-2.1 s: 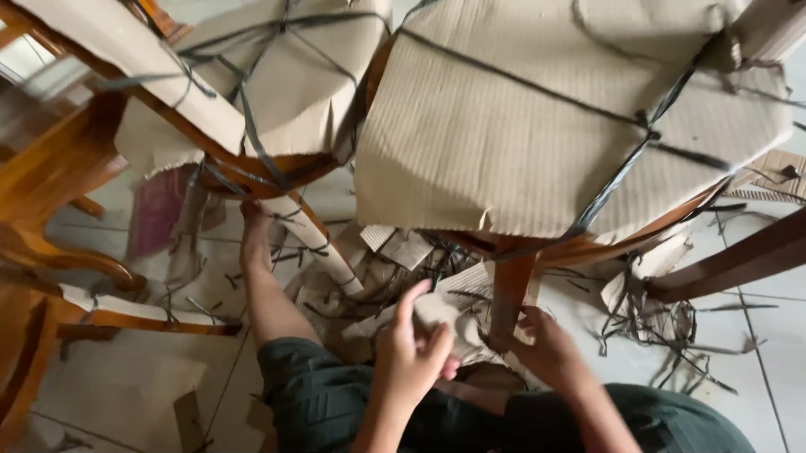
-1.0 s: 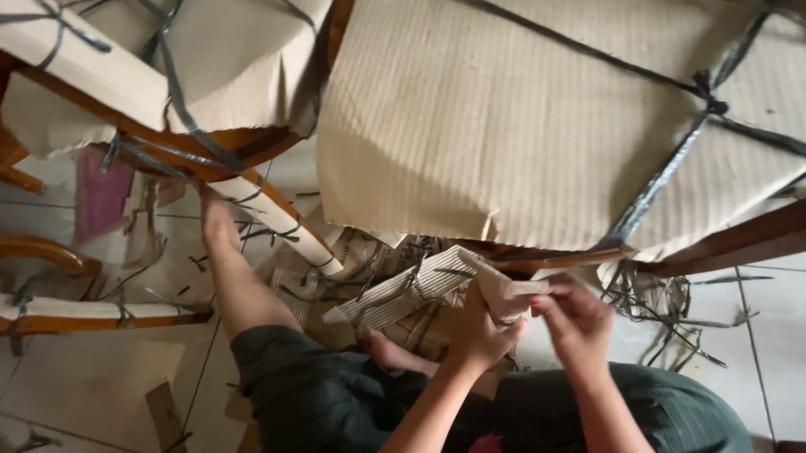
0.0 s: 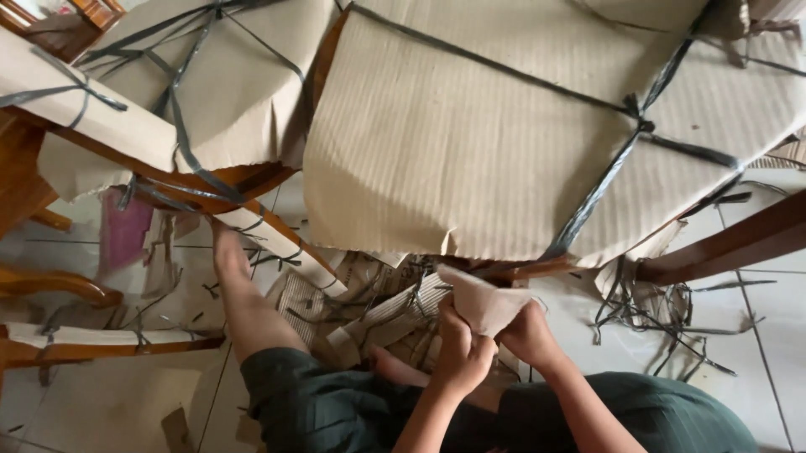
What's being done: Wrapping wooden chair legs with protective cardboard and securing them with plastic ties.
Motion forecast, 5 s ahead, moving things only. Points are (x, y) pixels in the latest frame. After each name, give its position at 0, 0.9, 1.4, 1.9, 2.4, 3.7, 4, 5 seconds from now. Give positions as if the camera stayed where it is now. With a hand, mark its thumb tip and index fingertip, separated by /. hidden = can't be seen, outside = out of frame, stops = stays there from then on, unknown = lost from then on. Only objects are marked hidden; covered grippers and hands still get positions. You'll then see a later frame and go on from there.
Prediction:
corrugated cardboard wrapping piece: (487, 306) (496, 325) (494, 314) stops
black plastic tie: hidden hidden hidden hidden (392, 321) (559, 337) (623, 309) (470, 260)
left hand: (482, 335)/(466, 301) (507, 358)/(463, 298) (454, 380)/(448, 351) (423, 389)/(419, 364) (406, 378)/(408, 360) (477, 340)/(456, 322) (499, 320)/(455, 288) (445, 290)/(431, 264)
right hand: (488, 320)/(483, 297) (510, 345)/(521, 334) (506, 409)/(527, 396) (408, 330)/(414, 339) (398, 325)/(402, 324) (619, 354)/(612, 340) (660, 330)/(657, 327) (528, 267)/(523, 249)

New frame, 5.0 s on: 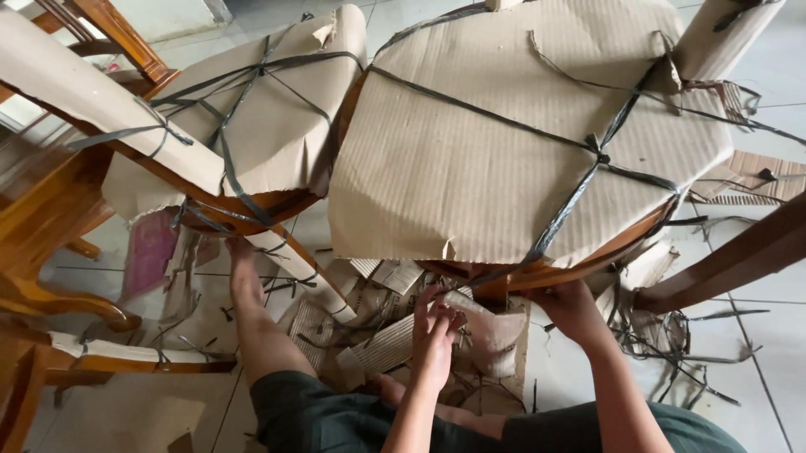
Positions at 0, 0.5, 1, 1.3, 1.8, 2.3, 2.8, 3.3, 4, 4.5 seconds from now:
corrugated cardboard wrapping piece: (495, 331) (495, 331) (495, 331) (494, 326) (491, 308) (488, 300) (491, 301) (489, 302) (497, 312) (506, 318)
black plastic tie: (472, 284) (512, 300) (527, 319) (471, 330) (457, 312) (500, 327) (504, 328) (505, 346) (507, 312) (524, 318)
left hand: (449, 313)/(436, 289) (416, 318)/(411, 305) (423, 339)/(419, 323) (448, 343)/(446, 332) (425, 338)/(426, 338) (483, 356)/(480, 355) (518, 356)/(541, 364) (478, 333)/(459, 292) (485, 309)/(497, 312) (512, 312)/(511, 313)
right hand: (526, 292)/(521, 275) (538, 309)/(535, 299) (553, 342)/(537, 319) (504, 327)/(540, 349) (471, 299)/(509, 329) (470, 298)/(510, 326) (489, 306)/(501, 325) (482, 317)/(480, 303) (504, 326)/(507, 326) (524, 335)/(547, 325)

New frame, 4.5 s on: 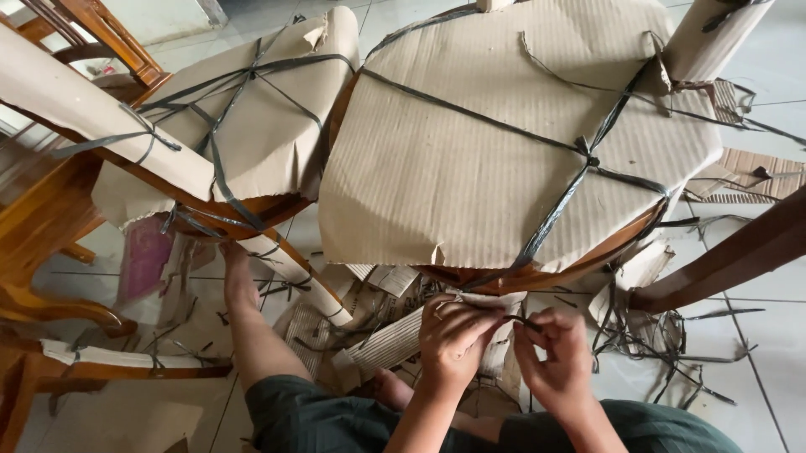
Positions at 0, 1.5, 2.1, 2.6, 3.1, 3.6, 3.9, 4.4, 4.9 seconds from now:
black plastic tie: (516, 320) (499, 318) (491, 312) (482, 315) (480, 318) (477, 325) (478, 324) (486, 315) (491, 314)
left hand: (504, 314)/(502, 315) (490, 320)/(497, 319) (479, 311)/(475, 306) (486, 336)/(486, 330) (495, 334)/(489, 311) (479, 337)/(480, 342) (471, 324)/(471, 329) (463, 323)/(465, 325) (493, 326)/(485, 317)
right hand: (517, 336)/(540, 326) (511, 326)/(507, 332) (493, 326)/(491, 320) (502, 327)/(495, 323) (494, 327)/(490, 323) (497, 330)/(492, 327) (503, 318)/(505, 324) (510, 303)/(512, 296) (505, 299)/(503, 302)

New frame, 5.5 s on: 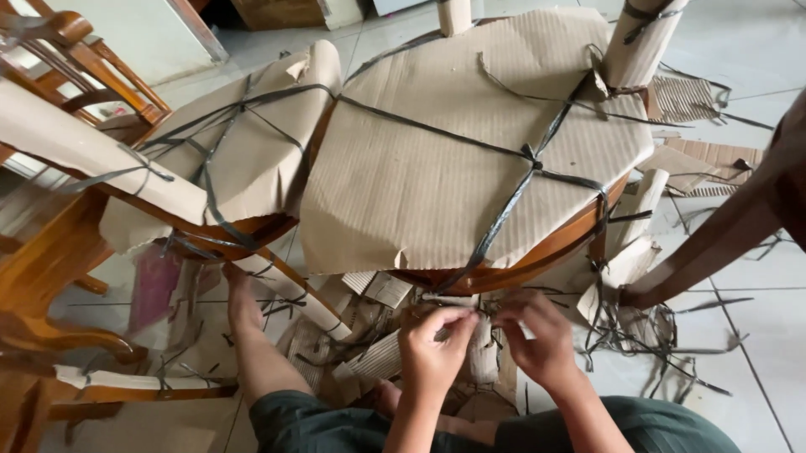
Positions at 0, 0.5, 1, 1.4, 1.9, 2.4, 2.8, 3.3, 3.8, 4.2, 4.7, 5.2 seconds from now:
black plastic tie: (486, 311) (474, 315) (476, 319) (473, 314) (470, 313) (466, 312) (472, 310) (469, 310) (473, 314) stops
left hand: (474, 317)/(470, 313) (456, 325)/(473, 319) (470, 322)/(475, 314) (459, 318)/(459, 311) (453, 317)/(455, 313) (449, 316)/(451, 313) (466, 318)/(448, 304) (467, 322)/(448, 315) (472, 326)/(443, 322) (476, 326)/(448, 311) (475, 327)/(440, 318) (472, 333)/(459, 328)
right hand: (500, 314)/(497, 323) (476, 334)/(473, 328) (482, 321)/(484, 321) (488, 315)/(482, 312) (485, 323)/(479, 319) (482, 323)/(475, 315) (487, 317)/(478, 312) (490, 315)/(480, 317) (485, 324)/(482, 325) (489, 322)/(483, 320) (487, 324)/(479, 321) (483, 328)/(478, 325)

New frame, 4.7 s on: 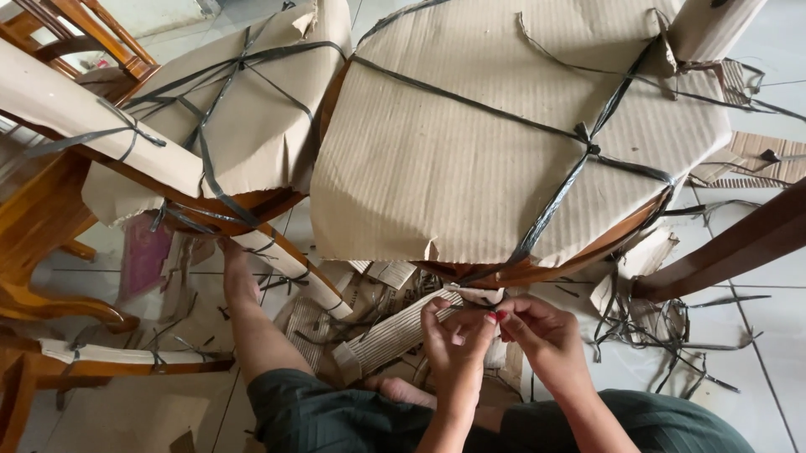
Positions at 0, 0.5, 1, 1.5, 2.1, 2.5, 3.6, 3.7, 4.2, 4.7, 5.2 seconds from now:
black plastic tie: hidden hidden hidden hidden hidden (390, 337) (400, 341) (382, 337) (420, 350) (496, 346) (587, 328)
left hand: (491, 320)/(453, 308) (486, 324)/(471, 317) (485, 322)/(456, 319) (412, 375)/(402, 365) (391, 384)/(384, 376) (387, 374)/(384, 364) (355, 340)/(369, 331) (341, 336)/(354, 325) (423, 350)/(437, 334) (465, 347)/(455, 319) (499, 326)/(468, 307)
right hand: (502, 316)/(494, 312) (499, 320)/(494, 318) (517, 293)/(514, 298) (479, 399)/(478, 399) (442, 376)/(442, 372) (381, 334)/(383, 332) (438, 356)/(436, 350) (458, 351)/(457, 355) (435, 380)/(445, 337) (537, 357)/(533, 358) (640, 338)/(632, 335)

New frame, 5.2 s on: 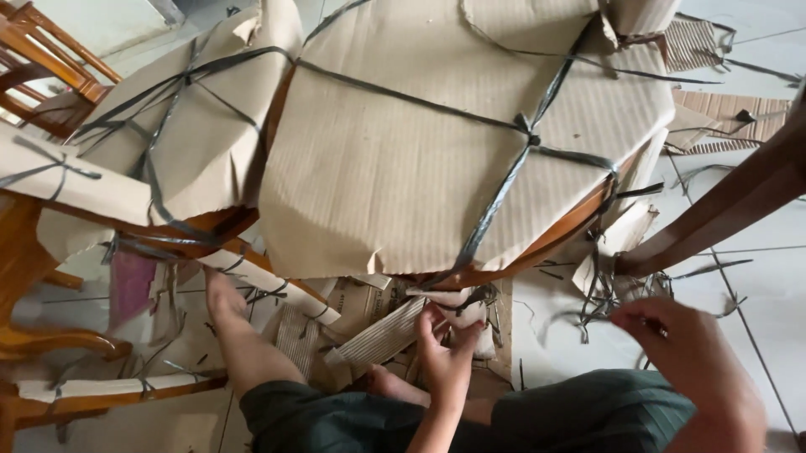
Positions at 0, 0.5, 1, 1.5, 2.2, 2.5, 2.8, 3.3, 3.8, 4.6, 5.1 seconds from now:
black plastic tie: (567, 317) (427, 302) (435, 306) (474, 326) (479, 335) (472, 333) (470, 330) (460, 329) (450, 323) (461, 333) (459, 324)
left hand: (479, 323)/(447, 306) (429, 313)/(387, 288) (421, 316)/(429, 304) (444, 353)/(445, 350) (481, 335)/(487, 319) (472, 329)/(479, 329) (466, 330)/(470, 324) (448, 321)/(447, 319) (437, 332)/(426, 318) (438, 337)/(437, 335) (435, 320)/(425, 320)
right hand: (620, 322)/(613, 319) (500, 277)/(492, 273) (493, 289)/(482, 281) (497, 313)/(497, 314) (488, 343)/(492, 351) (476, 356)/(471, 330) (479, 337)/(475, 331) (471, 336)/(453, 329) (483, 349)/(471, 339) (480, 340)/(477, 343) (484, 339)/(474, 330)

